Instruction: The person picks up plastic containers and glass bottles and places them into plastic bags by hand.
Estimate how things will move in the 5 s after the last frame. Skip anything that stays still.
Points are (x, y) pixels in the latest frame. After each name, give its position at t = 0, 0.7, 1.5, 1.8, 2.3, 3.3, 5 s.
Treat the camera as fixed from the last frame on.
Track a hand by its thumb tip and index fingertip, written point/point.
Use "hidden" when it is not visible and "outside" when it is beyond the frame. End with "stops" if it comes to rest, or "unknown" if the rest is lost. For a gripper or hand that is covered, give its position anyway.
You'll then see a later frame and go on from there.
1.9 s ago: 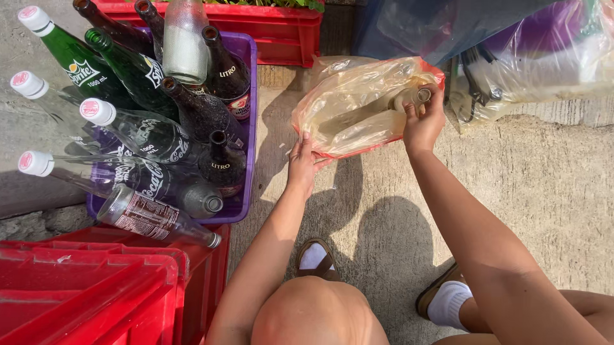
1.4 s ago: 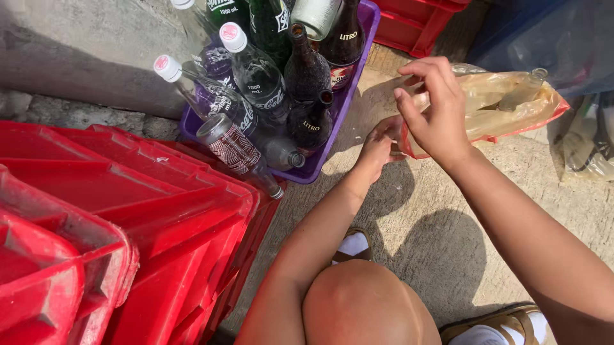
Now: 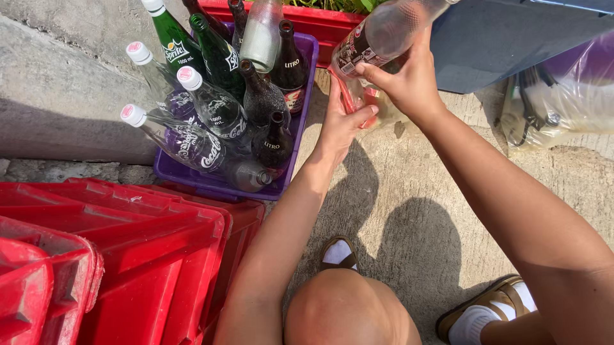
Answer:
clear plastic bag with red rim: (363, 103) (384, 124) (395, 107) (385, 110) (370, 109) (377, 114) (370, 114)
clear bottle with red cap and dark red label: (384, 36) (500, 77) (431, 101) (396, 117) (397, 98) stops
small frosted uncapped glass bottle: (248, 174) (248, 174) (248, 174) (248, 174) (248, 174) (417, 85) hidden
clear glass bottle with pale label: (261, 36) (261, 36) (261, 36) (261, 36) (261, 36) (261, 36) (348, 43)
left hand: (370, 113)/(346, 67) (496, 70)/outside (387, 129)/(387, 67) (368, 123)/(350, 69) (345, 119)/(336, 100) (354, 123)/(352, 104) (335, 111)/(344, 108)
right hand: (361, 72)/(407, 9) (480, 102)/(471, 75) (420, 106)/(430, 93) (386, 131)/(391, 124) (422, 112)/(429, 110) (436, 99)/(445, 88) (355, 60)/(389, 16)

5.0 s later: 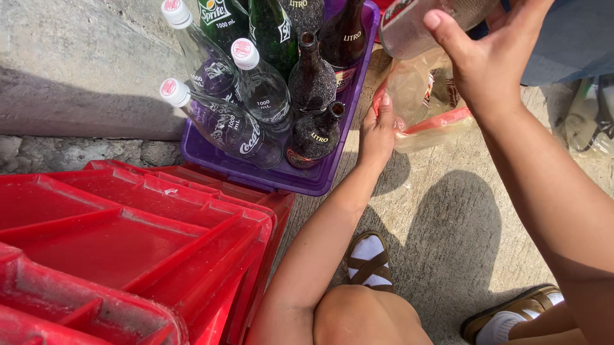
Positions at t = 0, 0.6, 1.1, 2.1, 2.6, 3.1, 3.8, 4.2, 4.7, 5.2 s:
clear plastic bag with red rim: (425, 105) (426, 98) (445, 101) (546, 135) (521, 152) (526, 132) stops
clear glass bottle with pale label: (427, 21) (426, 98) hidden hidden hidden hidden hidden hidden hidden hidden
left hand: (388, 100)/(395, 96) (397, 99)/(406, 98) (443, 117)/(444, 126) (571, 81)/(540, 100) (490, 77)/(458, 65) (421, 99)/(423, 69) outside unknown
right hand: (442, 46)/outside (418, 116)/(439, 96) (489, 131)/(505, 104) outside (493, 126)/(505, 98) (448, 131)/(452, 94) outside unknown

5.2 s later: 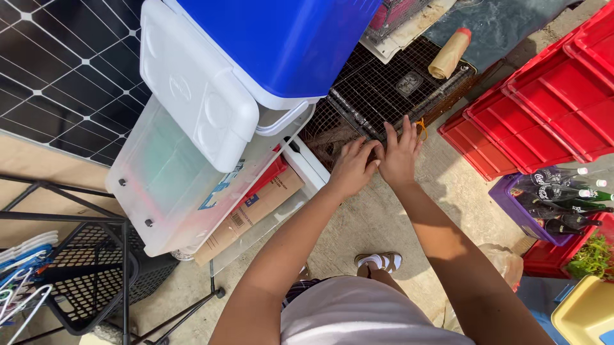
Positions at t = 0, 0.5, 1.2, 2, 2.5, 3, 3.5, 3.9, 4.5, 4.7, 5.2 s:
left hand: (377, 162)/(374, 140) (301, 177)/(292, 162) (260, 268)/(237, 266) outside outside outside outside outside outside outside outside
right hand: (376, 143)/(387, 123) (318, 169)/(322, 150) (275, 229)/(267, 212) outside outside outside outside outside outside outside outside

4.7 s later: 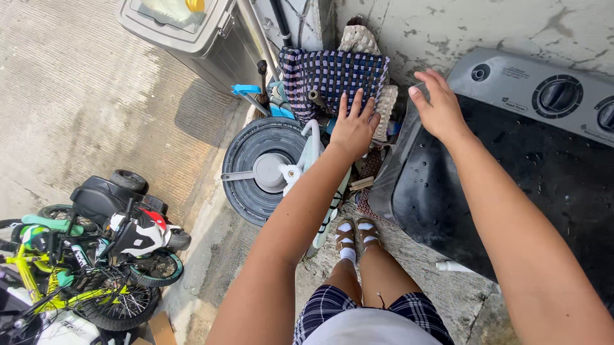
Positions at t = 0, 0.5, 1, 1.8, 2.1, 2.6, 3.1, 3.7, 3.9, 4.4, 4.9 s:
left hand: (366, 129)/(373, 113) (371, 115)/(384, 89) (364, 130)/(367, 116) (376, 118)/(377, 92) (378, 103)/(373, 96) (371, 107)/(368, 104) (369, 110)/(366, 106) (364, 108)/(362, 105) (364, 110)/(362, 105) (364, 112)/(362, 107) (372, 112)/(368, 108)
right hand: (414, 88)/(419, 71) (404, 98)/(388, 104) (381, 110)/(379, 111) (388, 106)/(393, 106) (384, 95)/(386, 93) (382, 134)/(399, 136) (379, 131)/(396, 134) (374, 131)/(381, 134) (372, 132)/(375, 135) (362, 137)/(368, 141) (397, 85)/(398, 87)

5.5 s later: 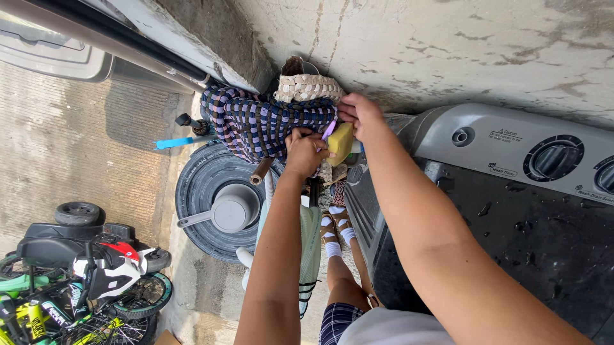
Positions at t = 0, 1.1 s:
right hand: (349, 104)/(348, 103) (357, 115)/(368, 91)

